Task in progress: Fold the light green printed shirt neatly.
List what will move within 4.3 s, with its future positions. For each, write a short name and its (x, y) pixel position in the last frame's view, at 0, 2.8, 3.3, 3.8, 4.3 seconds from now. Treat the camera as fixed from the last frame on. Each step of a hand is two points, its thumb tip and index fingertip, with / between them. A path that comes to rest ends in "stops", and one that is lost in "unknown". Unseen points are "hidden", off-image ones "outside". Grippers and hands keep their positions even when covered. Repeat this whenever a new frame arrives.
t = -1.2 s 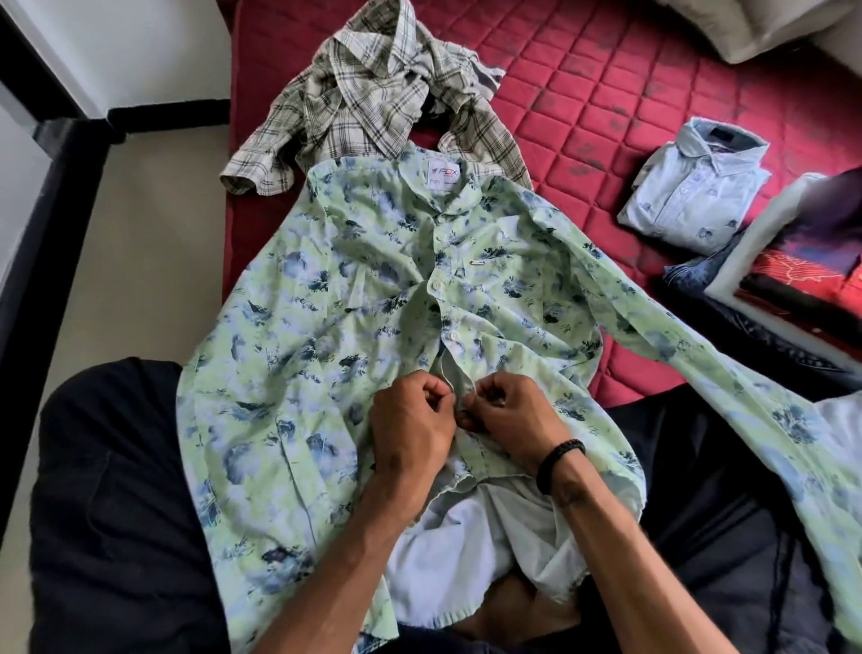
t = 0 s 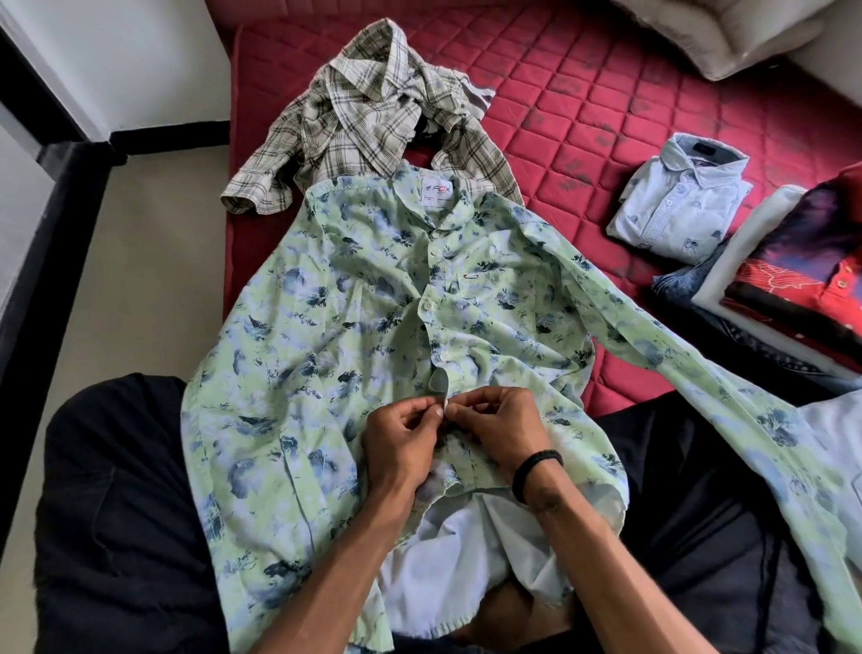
light green floral shirt: (418, 351) outside outside outside outside

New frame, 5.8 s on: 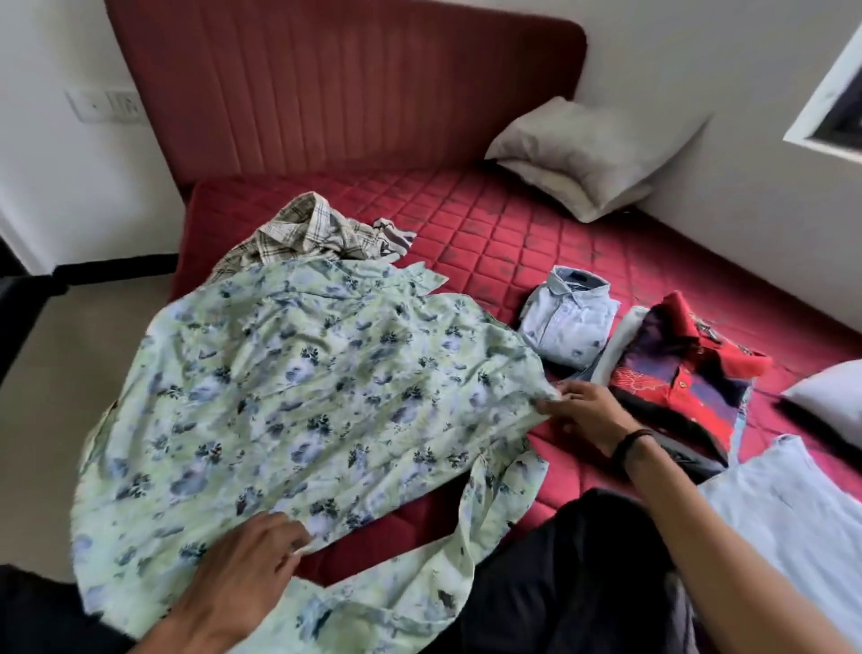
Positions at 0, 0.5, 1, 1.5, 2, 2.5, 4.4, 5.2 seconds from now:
light green floral shirt: (303, 411) (348, 430) (336, 425) (322, 369) (325, 376) (301, 369) (314, 375) (308, 356)
left hand: (310, 551)/(317, 540) (76, 565)/(148, 535) (53, 593)/(67, 572) (87, 427)/(94, 438) (131, 430)/(128, 424) (140, 419)/(151, 444) (191, 405)/(186, 437) (322, 422)/(330, 413)
right hand: (541, 414)/(555, 407) (577, 488)/(566, 449) (586, 443)/(569, 450) (518, 327)/(520, 333) (449, 390)/(459, 372) (457, 509)/(446, 499) (494, 360)/(480, 339) (496, 367)/(486, 361)

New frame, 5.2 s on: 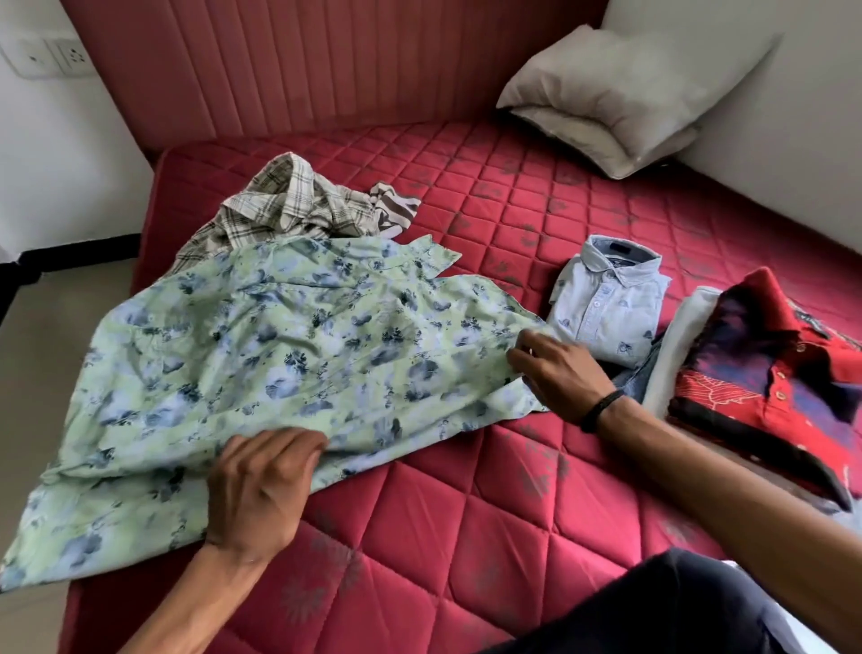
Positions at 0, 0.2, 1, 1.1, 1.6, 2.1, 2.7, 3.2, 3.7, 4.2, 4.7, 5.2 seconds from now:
light green floral shirt: (290, 371) (294, 375) (326, 423) (338, 424) (319, 430) (300, 420) (310, 476) (295, 473) (284, 468) (303, 483) (338, 468) (333, 474)
left hand: (312, 456)/(321, 446) (320, 510)/(323, 471) outside/(110, 515) (49, 578)/(109, 512) (150, 340)/(130, 332) (57, 337)/(47, 337) (29, 565)/(29, 544) (70, 547)/(46, 538) (36, 564)/(10, 552) (18, 629)/(13, 615) (323, 497)/(316, 453) (443, 428)/(451, 412)
right hand: (530, 371)/(517, 364) (539, 424)/(514, 389) (584, 448)/(566, 443) (574, 434)/(565, 432) (485, 316)/(461, 291) (520, 303)/(512, 298) (582, 456)/(573, 459) (345, 272)/(355, 259) (359, 240)/(369, 232) (526, 417)/(521, 403) (571, 402)/(610, 420) (523, 398)/(534, 403)

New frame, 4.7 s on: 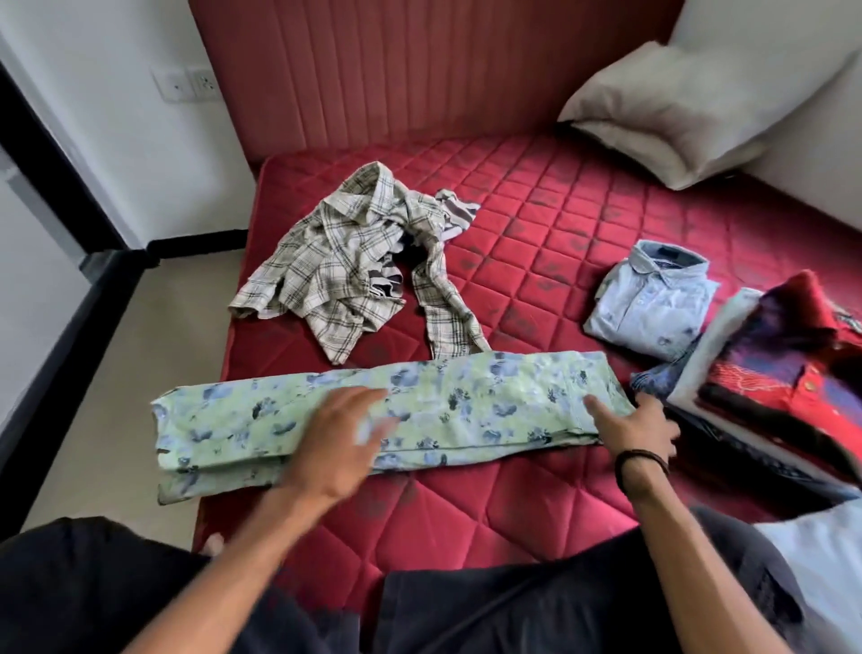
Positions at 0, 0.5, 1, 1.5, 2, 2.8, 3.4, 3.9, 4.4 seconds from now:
light green floral shirt: (397, 418) (398, 412) (330, 419) (452, 436) (383, 428) (412, 383) outside (675, 262) (649, 294)
left hand: (391, 425)/(386, 393) (488, 386)/(496, 379) (384, 417)/(391, 407) (440, 391)/(435, 377) (347, 442)/(352, 434) (367, 351)/(389, 357) (848, 421)/(812, 396) (623, 253)/(606, 273) (607, 309)/(580, 308)
right hand: (603, 377)/(640, 400) (558, 365)/(568, 372) (450, 397)/(470, 375) (606, 400)/(619, 401) (372, 448)/(385, 394) (422, 427)/(421, 385) outside (719, 243)/(713, 262) (697, 265)/(725, 277)

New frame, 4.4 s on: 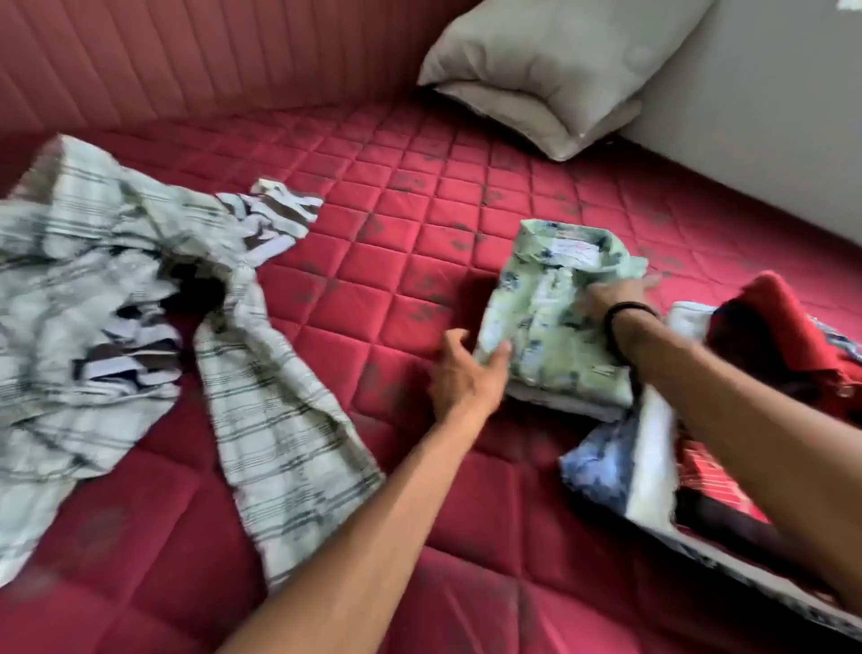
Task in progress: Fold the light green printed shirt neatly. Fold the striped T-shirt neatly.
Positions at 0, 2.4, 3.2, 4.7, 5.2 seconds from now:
brown and white striped T-shirt: (269, 218) (323, 517) (232, 625) hidden hidden
beige plaid shirt: (121, 303) (45, 374) (37, 249) stops
left hand: (507, 346)/(470, 344) (221, 521)/(187, 453) (127, 421)/(129, 467) unknown
right hand: (614, 266)/(647, 277) (130, 437)/(314, 302) outside unknown

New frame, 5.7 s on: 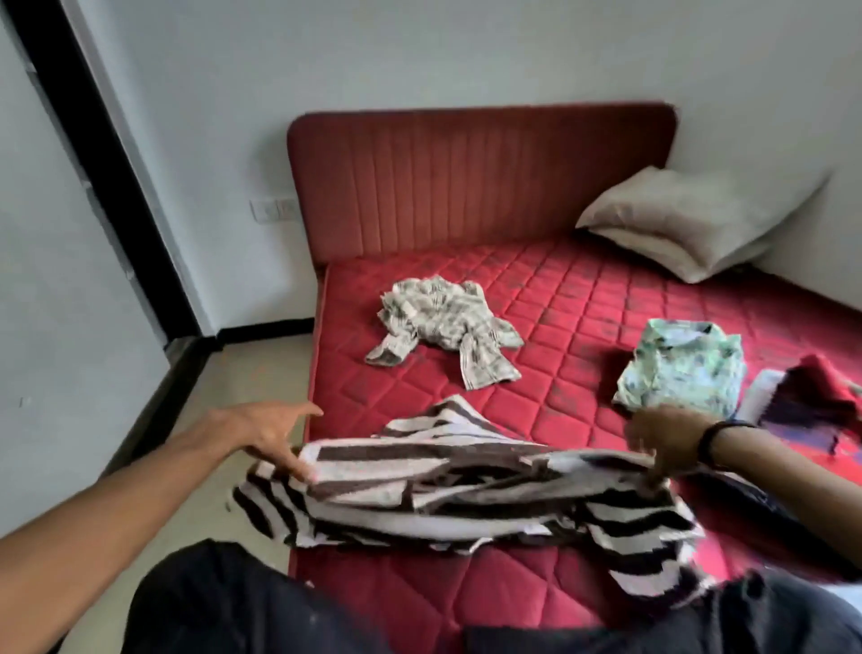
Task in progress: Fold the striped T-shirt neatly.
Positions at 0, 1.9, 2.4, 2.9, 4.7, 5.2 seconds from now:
brown and white striped T-shirt: (471, 492) (451, 486) (440, 329) (501, 210) (456, 440) (451, 469)
left hand: (326, 471)/(323, 412) (452, 496)/(454, 485) (387, 278)/(369, 271) outside (317, 329)/(327, 325) (348, 384)/(342, 369)

